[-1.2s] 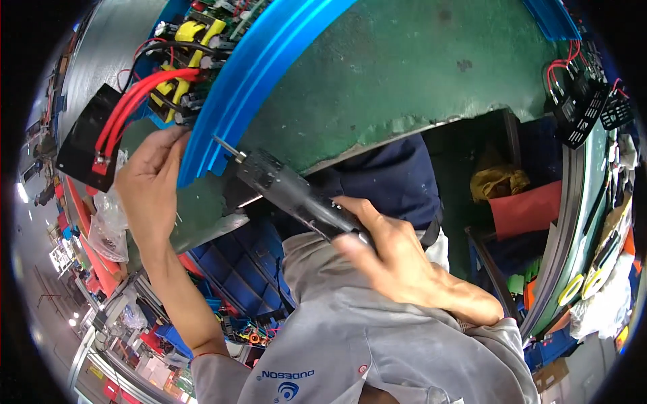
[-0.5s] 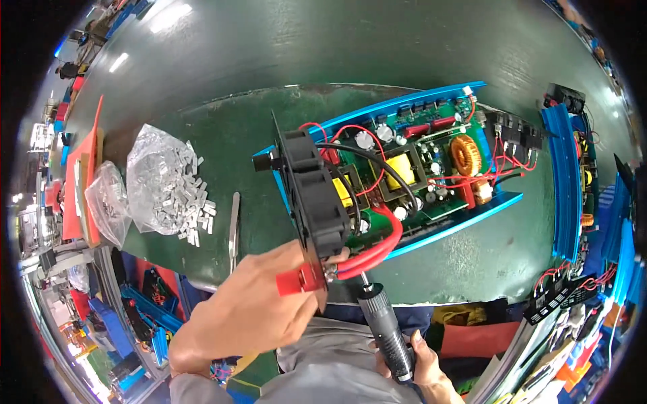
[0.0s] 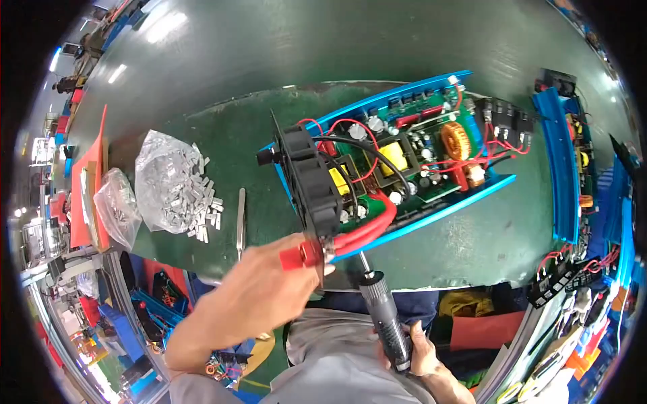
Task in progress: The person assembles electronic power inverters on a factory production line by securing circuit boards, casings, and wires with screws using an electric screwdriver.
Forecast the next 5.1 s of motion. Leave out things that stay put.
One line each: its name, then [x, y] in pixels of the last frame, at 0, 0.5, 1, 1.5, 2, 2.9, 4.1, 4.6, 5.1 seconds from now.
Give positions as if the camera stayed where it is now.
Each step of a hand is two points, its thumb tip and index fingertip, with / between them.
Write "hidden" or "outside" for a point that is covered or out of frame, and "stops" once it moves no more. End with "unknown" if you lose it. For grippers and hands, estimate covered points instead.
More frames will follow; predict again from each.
blue open power inverter with fan panel: [386, 167] [385, 164] [441, 188] [445, 199] [424, 171] [432, 187] stops
black electric screwdriver: [384, 318] [513, 261] [559, 232] [561, 248] [561, 248] [561, 248] [561, 248] [543, 230] [439, 309]
metal tweezers: [242, 222] [242, 222] [242, 222] [242, 222] [242, 222] [180, 245] [341, 278] [393, 238] [390, 205]
left hand: [306, 279]/[324, 259] [377, 96]/[331, 100] [399, 177]/[378, 210] [443, 247]/[445, 268] [404, 255]/[418, 263] [193, 258]/[185, 249] [350, 287]/[343, 269] [402, 239]/[403, 235] [411, 210]/[407, 193]
right hand: [419, 322]/[369, 332] [486, 303]/[507, 278] [543, 283]/[561, 264] [505, 255]/[555, 213] [537, 195]/[556, 159] [229, 161]/[220, 157] [425, 282]/[415, 268] [518, 252]/[551, 234] [411, 342]/[427, 317]

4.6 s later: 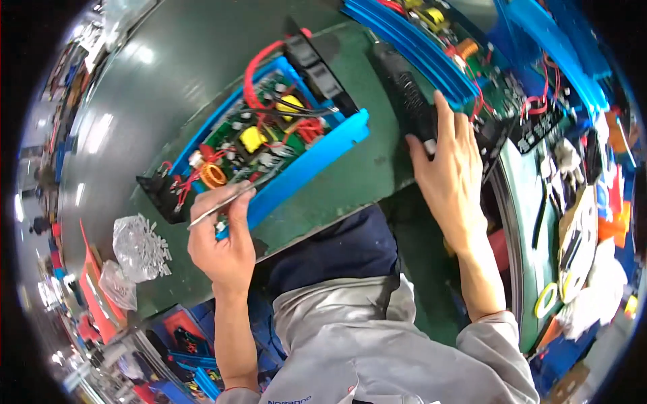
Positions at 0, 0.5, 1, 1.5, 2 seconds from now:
black electric screwdriver: [413, 104] [354, 242] [347, 233] [370, 261] [375, 261]
metal tweezers: [228, 200] [217, 180] [218, 174] [263, 211] [257, 210]
left hand: [238, 197]/[233, 193] [237, 174]/[227, 165] [242, 166]/[233, 157] [280, 207]/[270, 197] [285, 209]/[273, 198]
right hand: [413, 144]/[435, 101] [358, 288]/[366, 258] [352, 273]/[352, 250] [403, 262]/[369, 282] [409, 266]/[366, 289]

